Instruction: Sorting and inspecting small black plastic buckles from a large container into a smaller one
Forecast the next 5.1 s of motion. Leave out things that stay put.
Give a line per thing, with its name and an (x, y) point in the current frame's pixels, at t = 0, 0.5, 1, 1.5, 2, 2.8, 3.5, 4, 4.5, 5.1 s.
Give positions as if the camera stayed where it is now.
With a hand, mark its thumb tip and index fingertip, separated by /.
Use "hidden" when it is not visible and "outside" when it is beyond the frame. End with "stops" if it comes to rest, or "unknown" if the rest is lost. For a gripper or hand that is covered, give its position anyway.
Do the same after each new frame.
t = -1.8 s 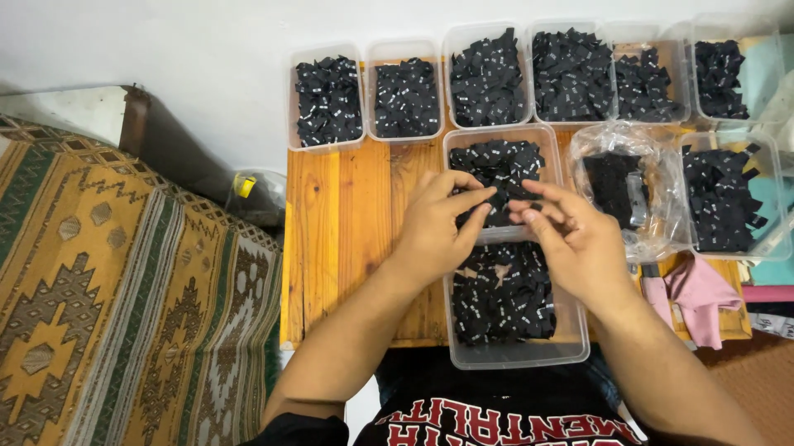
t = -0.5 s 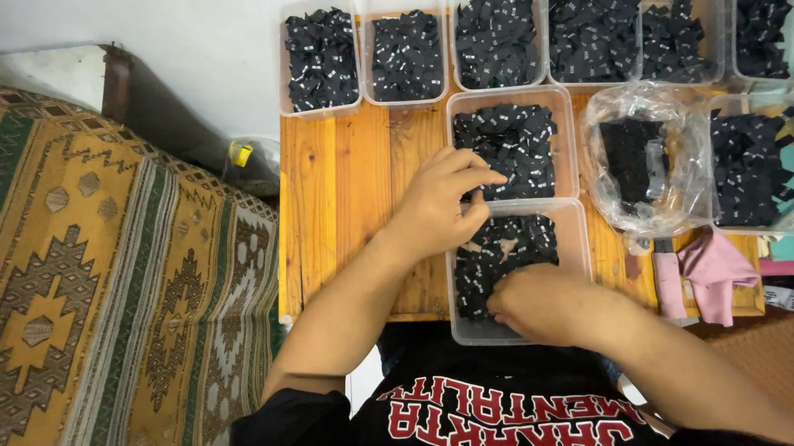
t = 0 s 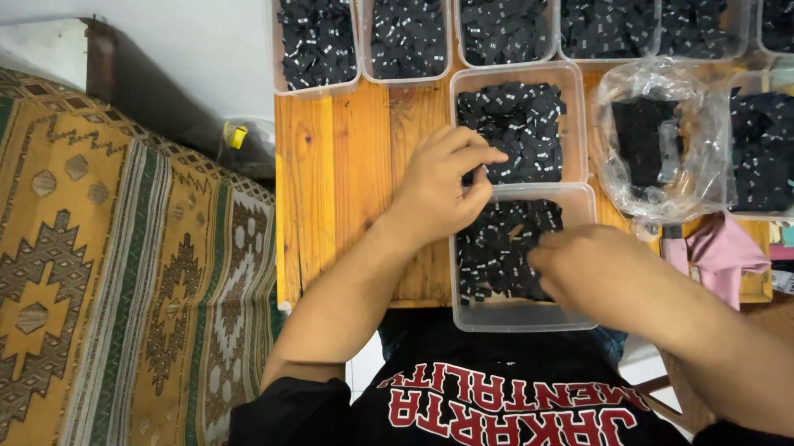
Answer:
bunch of small black tags: hidden hidden hidden (509, 230) (527, 207) (548, 194) (549, 188) (550, 188) (545, 190) (551, 186)
left hand: (483, 172)/(504, 158) (483, 169)/(502, 166) (483, 167)/(502, 164) (499, 186)/(512, 179) (513, 225)/(512, 210) (506, 186)/(502, 189) (500, 166)/(493, 170) (501, 154)/(504, 147) (523, 203)/(516, 200) (499, 167)/(493, 166)
right hand: (549, 277)/(555, 277) (519, 273)/(510, 259) (495, 273)/(481, 246) (504, 237)/(499, 228) (527, 215)/(523, 209) (533, 205)/(531, 194) (536, 199)/(537, 190) (535, 198)/(534, 188) (530, 195)/(529, 187) (535, 192)/(535, 180)

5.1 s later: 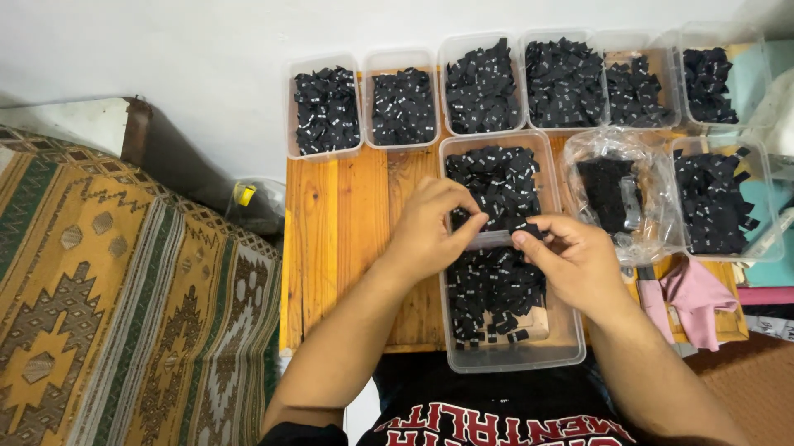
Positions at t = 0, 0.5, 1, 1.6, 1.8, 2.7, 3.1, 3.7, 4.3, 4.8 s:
bunch of small black tags: (530, 232) (518, 229) (553, 224) (552, 228) (555, 228) (547, 230) (543, 234) (545, 235) (538, 232) (538, 230)
single small black tag: hidden hidden hidden hidden hidden (406, 131) (386, 102) hidden hidden hidden
left hand: (483, 216)/(478, 215) (497, 227)/(497, 223) (480, 202)/(483, 196) (499, 207)/(489, 212) (490, 202)/(484, 203) (388, 149)/(403, 141) (382, 106)/(389, 111) (489, 187)/(492, 187) (521, 227)/(520, 217) (516, 208)/(522, 200)
right hand: (516, 237)/(516, 227) (511, 236)/(509, 228) (540, 229)/(541, 224) (543, 236)/(544, 233) (548, 235)/(548, 230) (539, 238)/(538, 238) (535, 243)/(534, 238) (536, 240)/(534, 241) (533, 236)/(527, 235) (533, 233)/(526, 233)

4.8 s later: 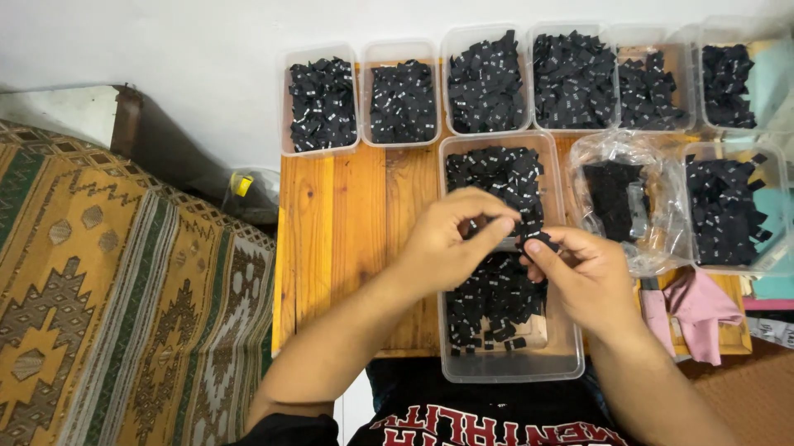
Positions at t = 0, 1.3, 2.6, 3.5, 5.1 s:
bunch of small black tags: (537, 240) (530, 239) (522, 242) (519, 242) hidden
left hand: (515, 221)/(521, 213) (513, 236)/(514, 226) (502, 232)/(510, 211) (502, 226)/(502, 226) (484, 224)/(487, 220)
right hand: (531, 244)/(525, 244) (523, 241)/(519, 238) (516, 245)/(511, 241) (513, 244)/(510, 242) outside

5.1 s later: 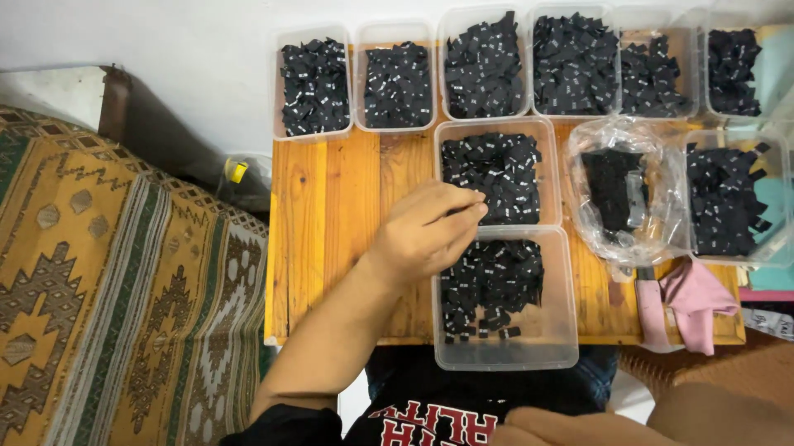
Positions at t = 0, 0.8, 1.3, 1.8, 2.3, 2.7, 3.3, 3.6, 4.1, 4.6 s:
bunch of small black tags: hidden hidden (510, 259) (514, 228) (518, 223) (532, 216) (518, 214) (524, 211) (511, 217) (516, 217)
left hand: (479, 213)/(482, 209) (475, 202)/(480, 211) (467, 198)/(485, 194) (494, 228)/(500, 207) (495, 223)/(494, 211) (480, 206)/(486, 184) (487, 212)/(486, 208) (480, 207)/(490, 195) (496, 224)/(500, 219) (491, 215)/(498, 207)

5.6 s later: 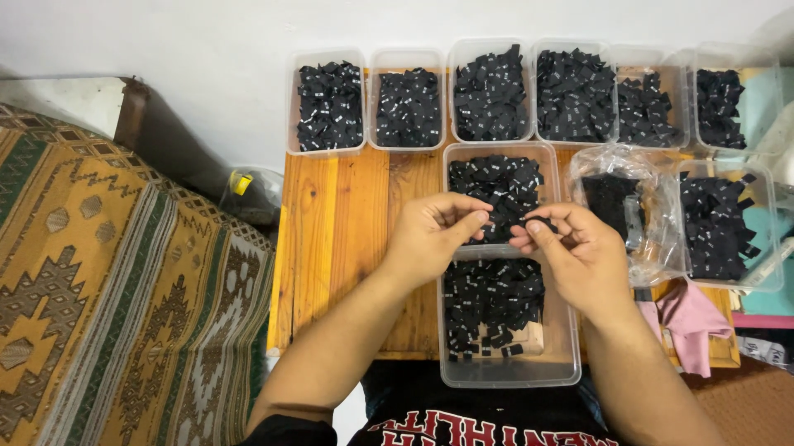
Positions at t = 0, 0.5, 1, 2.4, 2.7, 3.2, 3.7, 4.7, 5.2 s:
bunch of small black tags: (538, 224) (541, 225) (540, 228) (516, 227) (505, 240) (510, 241) (513, 233) hidden hidden
left hand: (483, 216)/(486, 205) (478, 207)/(483, 198) (475, 197)/(486, 193) (497, 227)/(501, 210) (497, 233)/(503, 203) (502, 237)/(508, 207) (489, 219)/(492, 195) (492, 212)/(493, 211) (489, 211)/(486, 211)
right hand: (532, 223)/(528, 214) (529, 225)/(526, 218) (529, 225)/(525, 218) (514, 238)/(505, 206) (507, 250)/(505, 190) (505, 249)/(509, 182) (510, 245)/(508, 183) (530, 215)/(527, 214) (534, 212)/(521, 203)

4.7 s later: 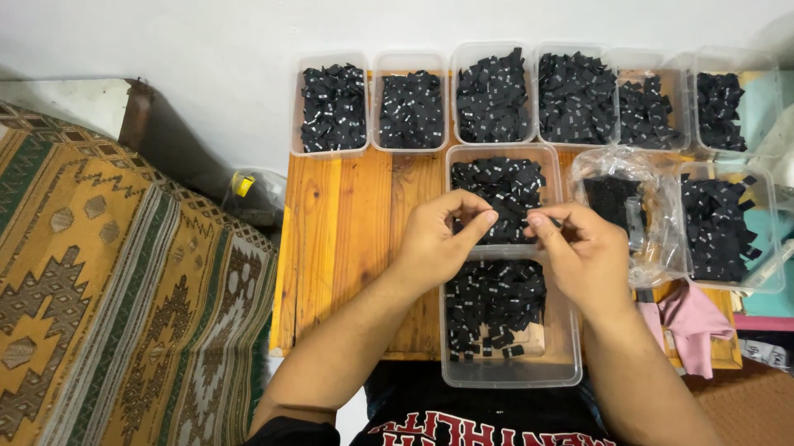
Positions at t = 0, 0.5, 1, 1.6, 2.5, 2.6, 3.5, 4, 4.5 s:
bunch of small black tags: hidden hidden hidden hidden hidden hidden (524, 273) (506, 282) (498, 266)
left hand: (495, 213)/(496, 211) (492, 212)/(488, 212) (487, 205)/(493, 192) (469, 190)/(478, 177) (488, 211)/(491, 209) (487, 211)/(492, 209) (501, 252)/(514, 236) (502, 253)/(526, 246) (512, 281)/(529, 258)
right hand: (532, 216)/(529, 214) (536, 213)/(523, 204) (529, 218)/(518, 205) (526, 215)/(531, 195) (505, 323)/(490, 301) (501, 323)/(485, 300) (519, 283)/(519, 278) (505, 283)/(501, 260) (532, 286)/(519, 254)

